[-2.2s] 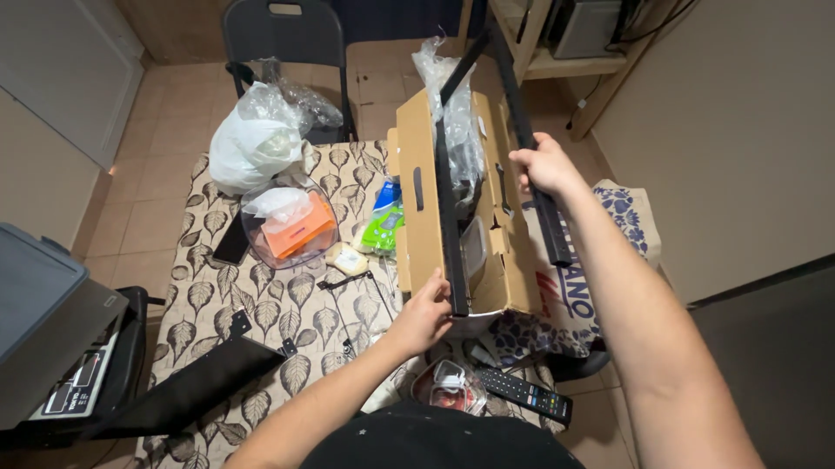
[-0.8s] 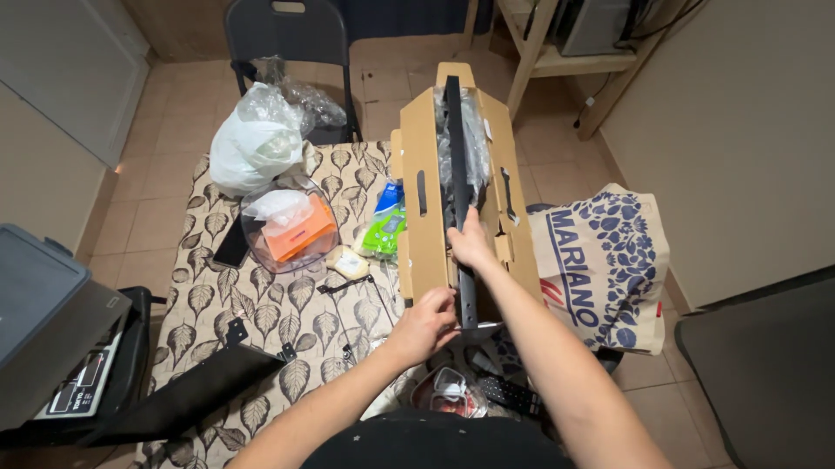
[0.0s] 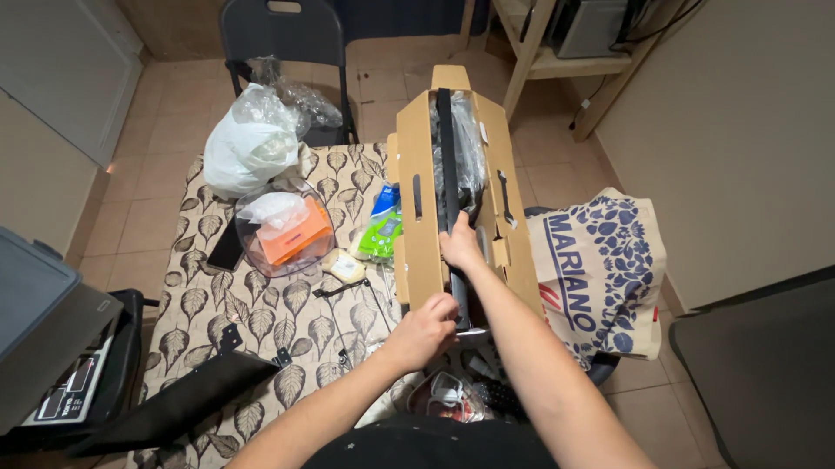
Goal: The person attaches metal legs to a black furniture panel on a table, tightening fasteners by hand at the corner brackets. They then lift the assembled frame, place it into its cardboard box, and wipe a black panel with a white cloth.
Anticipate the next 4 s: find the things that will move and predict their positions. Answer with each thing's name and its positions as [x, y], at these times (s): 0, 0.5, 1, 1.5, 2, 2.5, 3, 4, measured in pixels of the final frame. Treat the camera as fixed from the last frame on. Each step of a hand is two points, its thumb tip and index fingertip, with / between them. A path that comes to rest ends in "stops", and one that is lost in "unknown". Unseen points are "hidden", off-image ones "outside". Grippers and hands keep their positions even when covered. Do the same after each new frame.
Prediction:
clear plastic container: [478, 258] [478, 258] [478, 258] [478, 258] [478, 258] [472, 247] [473, 248] [468, 243]
right hand: [444, 233]/[454, 219] [441, 233]/[455, 219] [444, 243]/[468, 219] [441, 244]/[468, 216] [487, 207]/[484, 212] [447, 276]/[460, 274] [449, 265]/[461, 261] [455, 266]/[455, 239]

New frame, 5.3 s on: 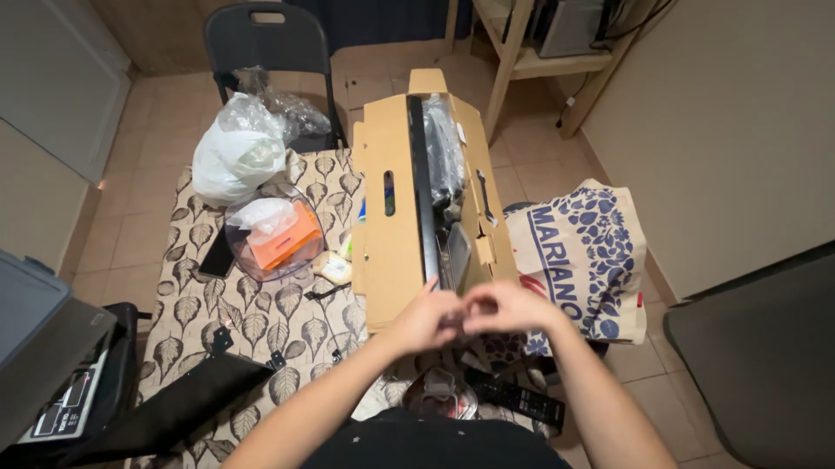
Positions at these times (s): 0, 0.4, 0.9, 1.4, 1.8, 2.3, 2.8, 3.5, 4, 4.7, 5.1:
small black metal rail with brackets: [339, 318] [339, 318] [339, 318] [339, 318] [339, 318] [339, 318] [339, 318] [340, 317] [323, 409] [450, 222] [465, 227]
clear plastic container: [457, 257] [457, 257] [457, 257] [457, 257] [451, 257] [446, 262] [450, 266] [458, 263] [460, 275] hidden hidden
left hand: [452, 334]/[457, 316] [447, 347]/[446, 329] [458, 328]/[453, 323] [446, 345]/[440, 266] [359, 398]/[353, 352] [300, 433]/[296, 403] [346, 415]/[344, 406] [359, 363]/[359, 358] outside [460, 293]/[450, 298] [478, 314]/[465, 304]
right hand: [468, 329]/[466, 312] [463, 341]/[461, 340] [470, 334]/[459, 327] [464, 333]/[459, 323] [457, 284]/[455, 274] [447, 249]/[445, 240] [445, 263]/[447, 253] [461, 302]/[460, 293] [497, 324]/[489, 317] [513, 313]/[501, 307] [498, 341]/[487, 305]

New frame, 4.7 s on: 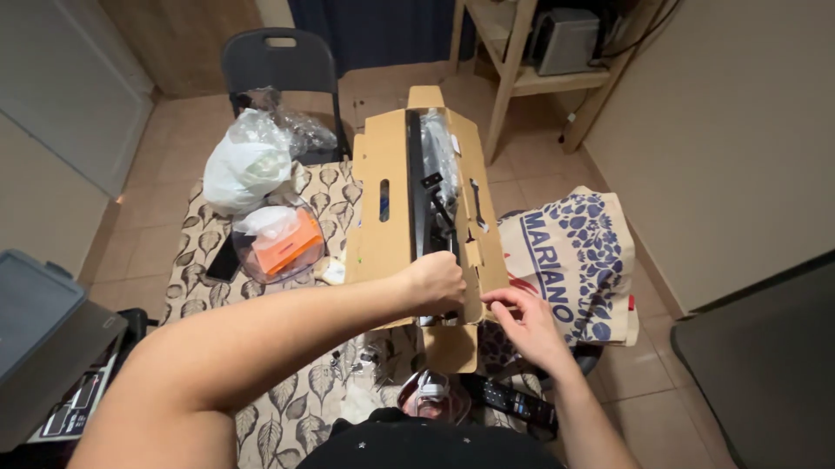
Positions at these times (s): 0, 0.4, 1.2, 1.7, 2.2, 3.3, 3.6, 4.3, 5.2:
small black metal rail with brackets: [440, 221] [451, 224] [578, 261] [575, 271] [487, 241] [452, 264] [442, 258] [443, 251] [443, 251]
clear plastic container: hidden hidden [457, 260] [458, 261] [386, 225] [366, 312] [364, 315] [413, 300] [455, 294]
left hand: [448, 289]/[438, 294] [465, 309]/[453, 300] [454, 296]/[447, 298] [472, 288]/[457, 284] [362, 230]/[385, 214] [347, 311]/[365, 294] [349, 314]/[364, 297] [403, 283]/[417, 288] [451, 277]/[451, 282]
right hand: [495, 306]/[483, 300] [479, 331]/[470, 297] [590, 323]/[606, 355] [597, 338]/[607, 367] [511, 283]/[503, 316] [469, 315]/[482, 318] [458, 302]/[467, 298] [480, 296]/[475, 297] [538, 355]/[537, 351]

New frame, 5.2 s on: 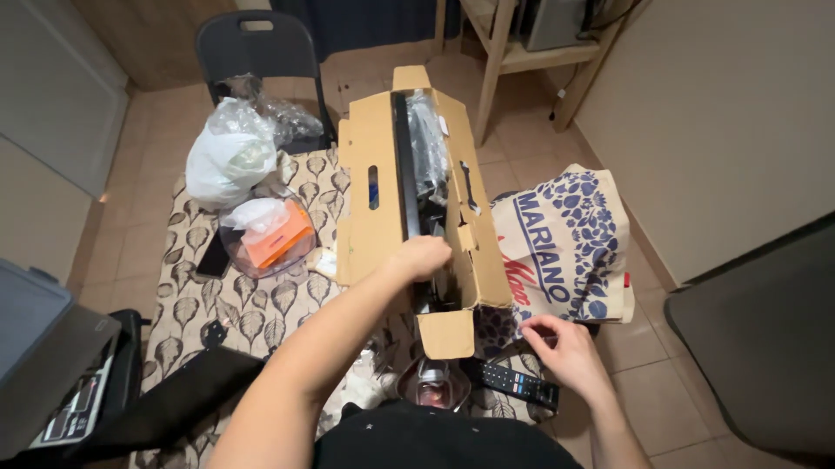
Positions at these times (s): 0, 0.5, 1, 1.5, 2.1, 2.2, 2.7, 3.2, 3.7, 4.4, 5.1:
clear plastic container: [444, 276] [439, 276] [433, 291] stops
black panel with corner brackets: [183, 393] [183, 393] [183, 393] [191, 385] [209, 384] [209, 383] [201, 358] [219, 306] [205, 316] [206, 367] [203, 370]
white cloth: [361, 387] [361, 387] [361, 387] [361, 387] [364, 412] [366, 408] [382, 370] [200, 424] [230, 413] [238, 276] [247, 400]
left hand: [438, 260]/[438, 265] [429, 264]/[438, 251] [269, 416]/[268, 400] [159, 446]/[143, 428] [175, 398]/[174, 390] [173, 399]/[172, 392] [93, 386]/[109, 369] [101, 371]/[122, 356] [189, 323]/[204, 307] [225, 306]/[257, 291] [198, 296]/[249, 293]
right hand: [529, 334]/[527, 330] [508, 366]/[506, 359] [454, 419]/[454, 412] [359, 451]/[364, 444] outside/[338, 464] [338, 464]/[347, 451] [357, 389]/[364, 370] outside/[139, 436] outside/[126, 436] [211, 328]/[163, 281] [193, 436]/[163, 423]

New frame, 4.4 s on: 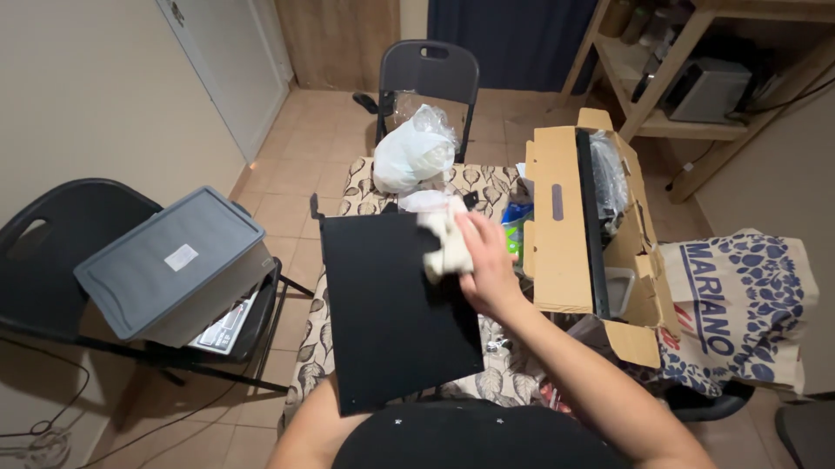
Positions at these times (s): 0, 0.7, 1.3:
black panel with corner brackets: [398, 310] [389, 313] [367, 348]
white cloth: [446, 240] [436, 345] [431, 377]
left hand: [468, 255]/[491, 250] [440, 243]/[476, 252] [411, 291]/[430, 274]
right hand: [471, 267]/[456, 217] [451, 348]/[423, 331] [456, 389]/[431, 353]

